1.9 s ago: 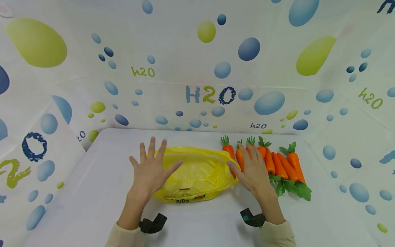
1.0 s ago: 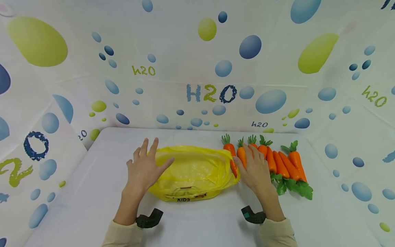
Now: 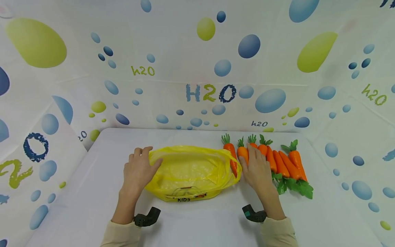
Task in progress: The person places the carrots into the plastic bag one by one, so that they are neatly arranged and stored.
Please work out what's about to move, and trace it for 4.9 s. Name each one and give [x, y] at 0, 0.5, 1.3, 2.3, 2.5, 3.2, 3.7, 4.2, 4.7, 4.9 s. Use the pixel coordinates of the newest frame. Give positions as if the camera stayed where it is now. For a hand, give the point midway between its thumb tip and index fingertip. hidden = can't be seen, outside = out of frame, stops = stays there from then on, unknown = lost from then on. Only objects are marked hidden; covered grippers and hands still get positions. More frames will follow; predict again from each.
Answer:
orange carrot with spiky green top: [231, 154] [231, 154] [231, 154] [231, 154] [231, 154] [230, 155] [230, 154] [228, 154] [232, 149] [233, 146]
left hand: [151, 153] [150, 155] [145, 155] [139, 153] stops
right hand: [239, 151] [240, 154] [236, 161] [231, 166] [228, 168] [227, 171] [229, 173] [229, 170] [234, 162] [235, 161]

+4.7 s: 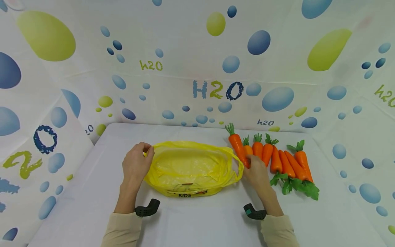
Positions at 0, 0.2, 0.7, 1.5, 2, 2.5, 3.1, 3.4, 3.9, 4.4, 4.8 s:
orange carrot with spiky green top: [238, 147] [239, 145] [242, 141] [235, 139] [227, 140] [217, 144] [203, 152] [198, 155] [193, 158] [190, 159] [188, 160]
right hand: [239, 160] [240, 159] [243, 155] [239, 154] [234, 154] [226, 156] [214, 160] [210, 161] [204, 161] [200, 161] [198, 162]

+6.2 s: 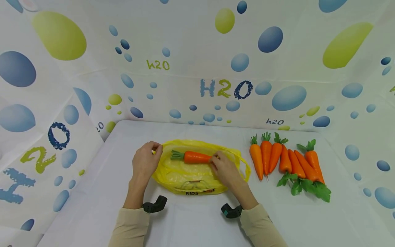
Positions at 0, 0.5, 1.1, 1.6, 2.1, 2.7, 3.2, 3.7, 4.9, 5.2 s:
right hand: [205, 164] [201, 167] [196, 169] [197, 169] [196, 168] [199, 163] [207, 156] [220, 147] [246, 140] [250, 140]

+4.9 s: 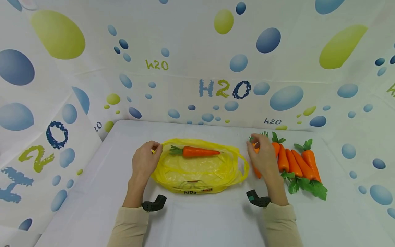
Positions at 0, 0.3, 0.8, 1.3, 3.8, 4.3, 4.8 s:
orange carrot with spiky green top: [264, 153] [264, 153] [264, 153] [264, 153] hidden [261, 149] [261, 143]
right hand: [245, 139] [249, 140] [256, 141] [260, 143] unknown

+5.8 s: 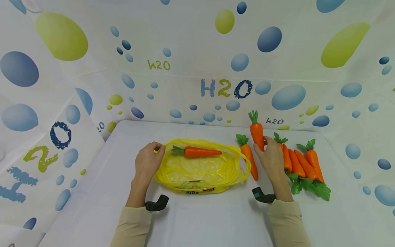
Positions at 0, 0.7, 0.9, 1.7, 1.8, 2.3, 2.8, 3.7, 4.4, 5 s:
orange carrot with spiky green top: [257, 135] [249, 133] [247, 133] [231, 136] [229, 137] [214, 143] [204, 153] [197, 163] stops
right hand: [255, 141] [248, 138] [246, 138] [231, 140] [229, 141] [217, 147] [206, 155] [198, 164] stops

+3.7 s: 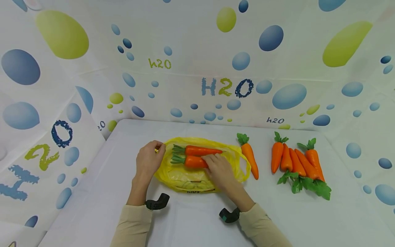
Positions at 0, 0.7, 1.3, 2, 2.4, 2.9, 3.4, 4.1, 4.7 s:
right hand: [198, 163] [198, 163] [199, 165] [199, 166] [200, 165] [203, 161] [210, 153] [225, 144] [237, 140]

